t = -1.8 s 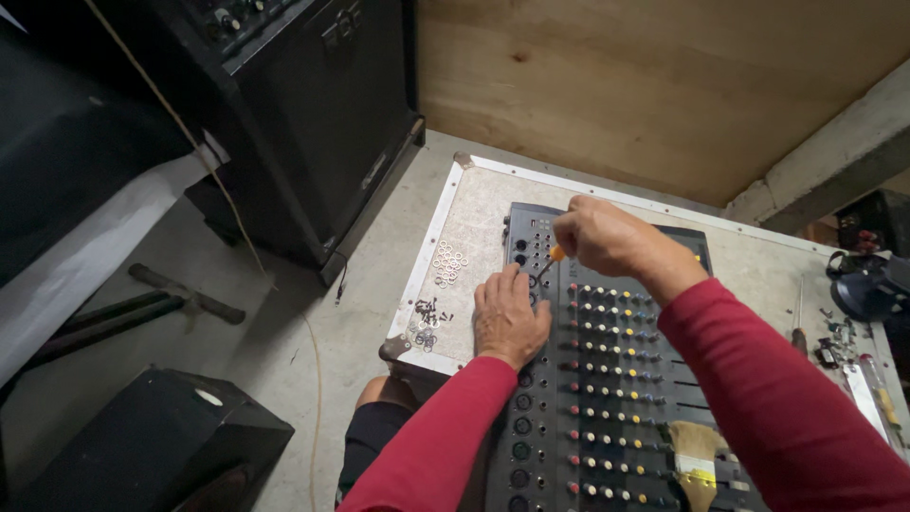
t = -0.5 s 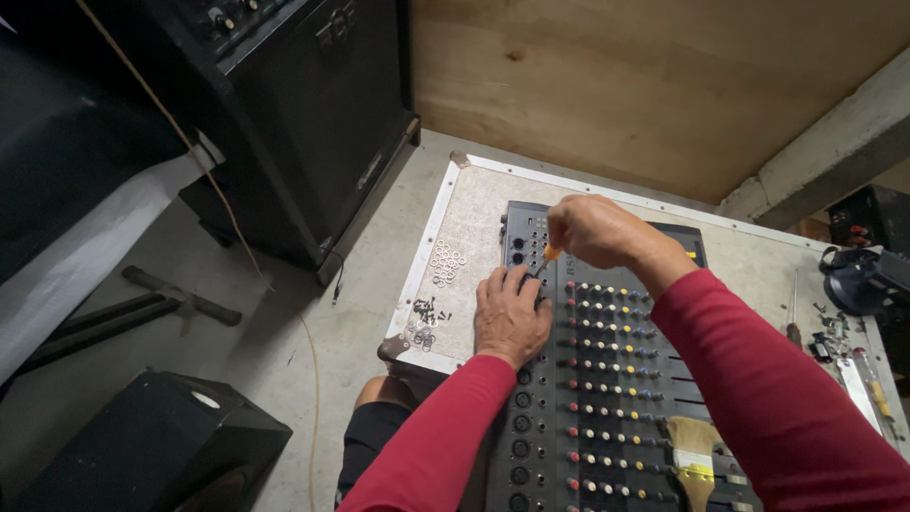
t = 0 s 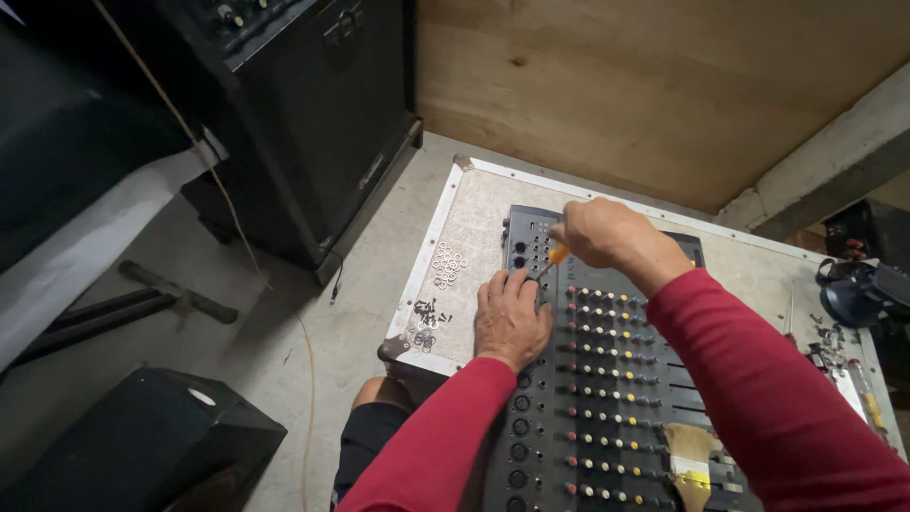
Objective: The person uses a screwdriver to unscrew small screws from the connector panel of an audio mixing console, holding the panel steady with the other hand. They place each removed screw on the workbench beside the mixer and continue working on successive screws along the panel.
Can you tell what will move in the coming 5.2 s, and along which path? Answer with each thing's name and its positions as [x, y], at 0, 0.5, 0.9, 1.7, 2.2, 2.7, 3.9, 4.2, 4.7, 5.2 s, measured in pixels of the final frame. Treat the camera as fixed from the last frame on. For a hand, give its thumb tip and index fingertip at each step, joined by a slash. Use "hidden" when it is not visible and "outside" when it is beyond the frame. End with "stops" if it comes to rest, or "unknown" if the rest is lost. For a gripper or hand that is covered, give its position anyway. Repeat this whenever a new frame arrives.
left hand: [548, 309]/[533, 288] [551, 308]/[545, 278] [553, 306]/[544, 278] [552, 307]/[545, 289] [552, 309]/[547, 292] [550, 307]/[541, 289] [538, 301]/[508, 274] [537, 301]/[509, 276] [541, 305]/[530, 283] [544, 308]/[542, 296]
right hand: [550, 231]/[576, 230] [564, 250]/[566, 246] [551, 216]/[582, 230] [574, 238]/[563, 237] [558, 241]/[575, 238] [556, 245]/[583, 239] [580, 230]/[577, 207] [560, 232]/[572, 205] [572, 235]/[576, 204] [560, 235]/[574, 205]

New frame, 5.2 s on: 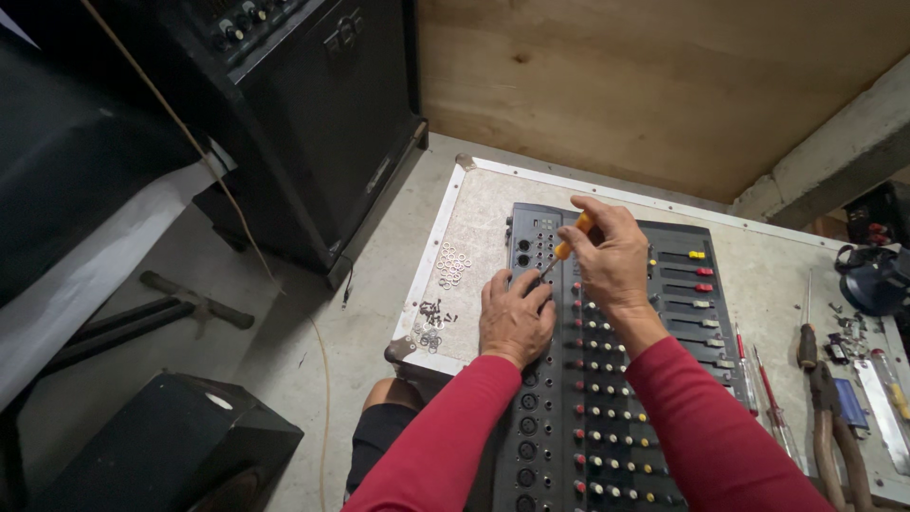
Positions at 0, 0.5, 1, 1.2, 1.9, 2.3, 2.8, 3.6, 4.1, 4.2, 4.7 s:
orange-handled screwdriver: [563, 250] [561, 246] [558, 248] [561, 248] [564, 250] [564, 250] [564, 242] [607, 274] stops
left hand: [550, 305]/[547, 292] [548, 306]/[547, 292] [550, 306]/[547, 290] [548, 307]/[547, 291] [548, 306]/[548, 291] [546, 306]/[547, 293] [547, 306]/[548, 292] [542, 283]/[541, 270] [540, 282]/[542, 273] stops
right hand: [562, 230]/[574, 200] [572, 230]/[578, 195] [551, 233]/[568, 202] [562, 233]/[572, 196] [556, 235]/[579, 203] [560, 236]/[583, 193] [555, 245]/[565, 230] [596, 263]/[608, 256] [594, 265]/[602, 261] stops

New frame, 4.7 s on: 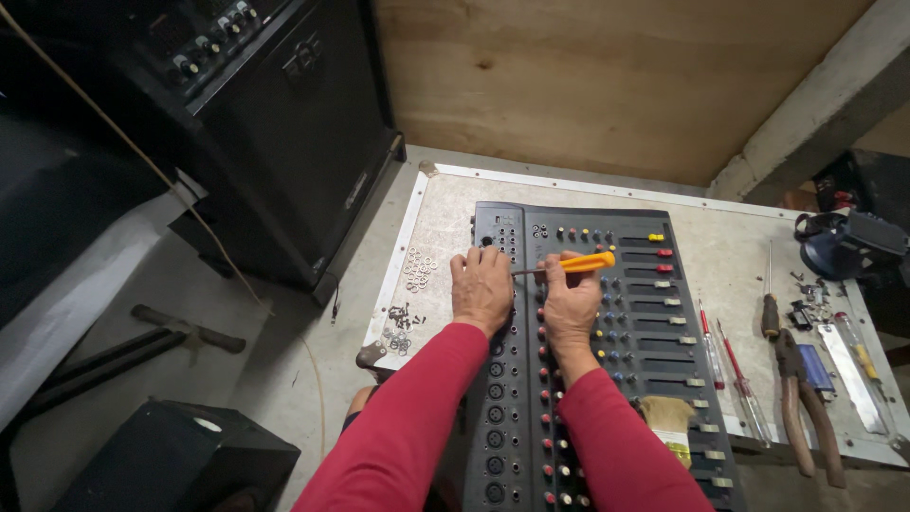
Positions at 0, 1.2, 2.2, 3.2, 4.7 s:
orange-handled screwdriver: [563, 266] [562, 265] [525, 272] [535, 267] [542, 258]
left hand: [508, 269]/[504, 267] [502, 263]/[500, 261] [415, 300]/[413, 296] [492, 307]/[472, 283] [525, 286]/[499, 256]
right hand: [552, 256]/[561, 253] [551, 254]/[560, 251] [520, 274]/[524, 263] [525, 262]/[560, 236] [538, 253]/[569, 242]

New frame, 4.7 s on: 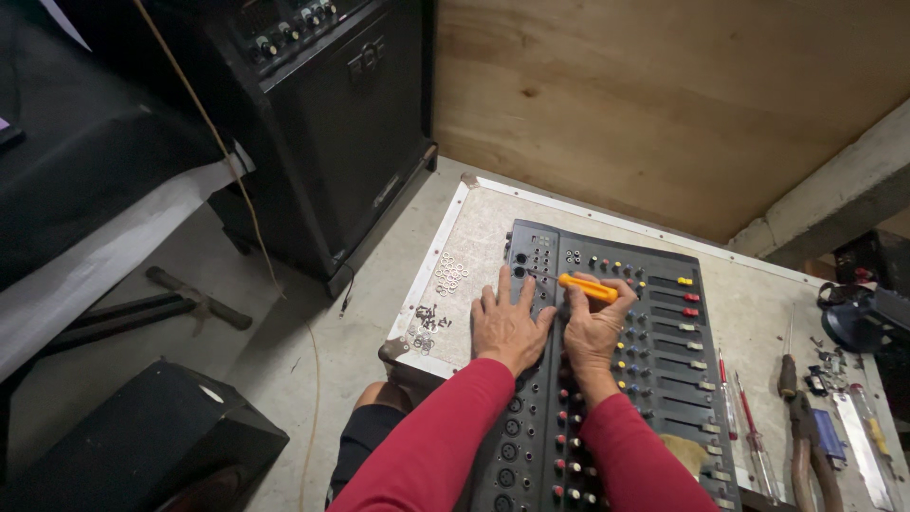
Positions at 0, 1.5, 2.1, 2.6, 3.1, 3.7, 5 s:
orange-handled screwdriver: [574, 284] [541, 241] stops
left hand: [551, 310]/[529, 277] [549, 314]/[528, 277] [549, 316]/[529, 279] [548, 314]/[529, 281] [556, 292]/[540, 261] [551, 293]/[534, 265] [550, 300]/[541, 276]
right hand: [571, 279]/[603, 273] [537, 227]/[554, 216] [548, 236]/[553, 220] [544, 221]/[571, 220] [547, 226]/[565, 223] [542, 239]/[549, 226] [537, 226]/[561, 228]

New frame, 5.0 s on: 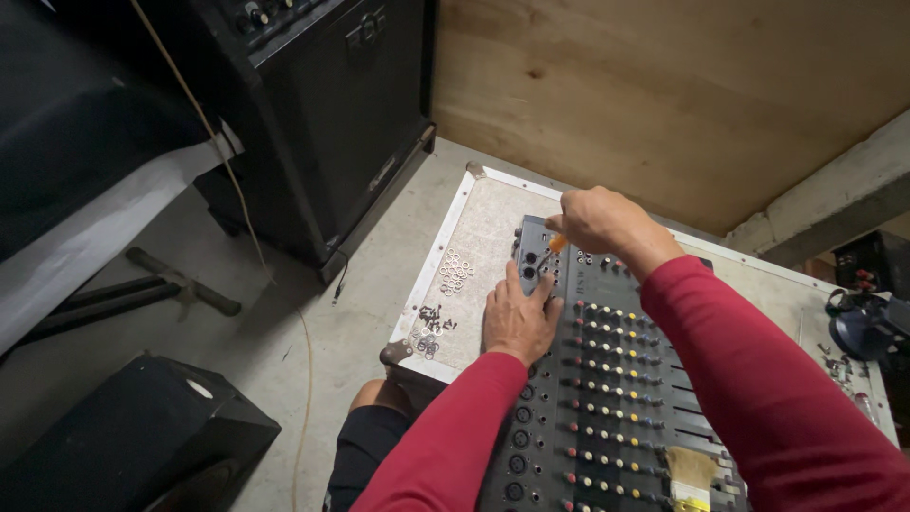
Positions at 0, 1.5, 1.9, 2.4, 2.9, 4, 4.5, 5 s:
right hand: [548, 224]/[572, 226] [569, 234]/[560, 227] [557, 213]/[586, 210] [554, 207]/[581, 216] [571, 222]/[574, 218] [555, 230]/[566, 217] [565, 221]/[590, 235] [564, 232]/[581, 221]

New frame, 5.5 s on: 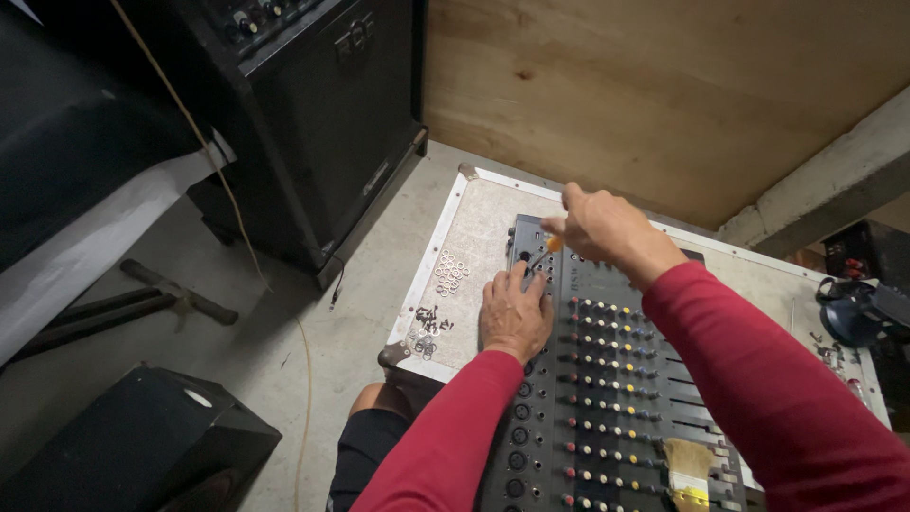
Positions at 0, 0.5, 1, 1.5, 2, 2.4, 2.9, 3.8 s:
orange-handled screwdriver: [553, 245] [556, 240] [557, 243] [555, 244] [555, 245] [557, 246] [572, 255] [600, 279]
left hand: [546, 300]/[541, 276] [546, 300]/[542, 276] [547, 301]/[541, 278] [546, 301]/[541, 277] [545, 301]/[541, 277] [551, 300]/[536, 270] [549, 300]/[536, 273] [531, 285]/[524, 266]
right hand: [549, 221]/[573, 217] [571, 230]/[561, 226] [551, 220]/[579, 216] [557, 231]/[573, 221] [549, 226]/[571, 222] [557, 237]/[571, 231] [583, 254]/[588, 243] [612, 279]/[625, 286]

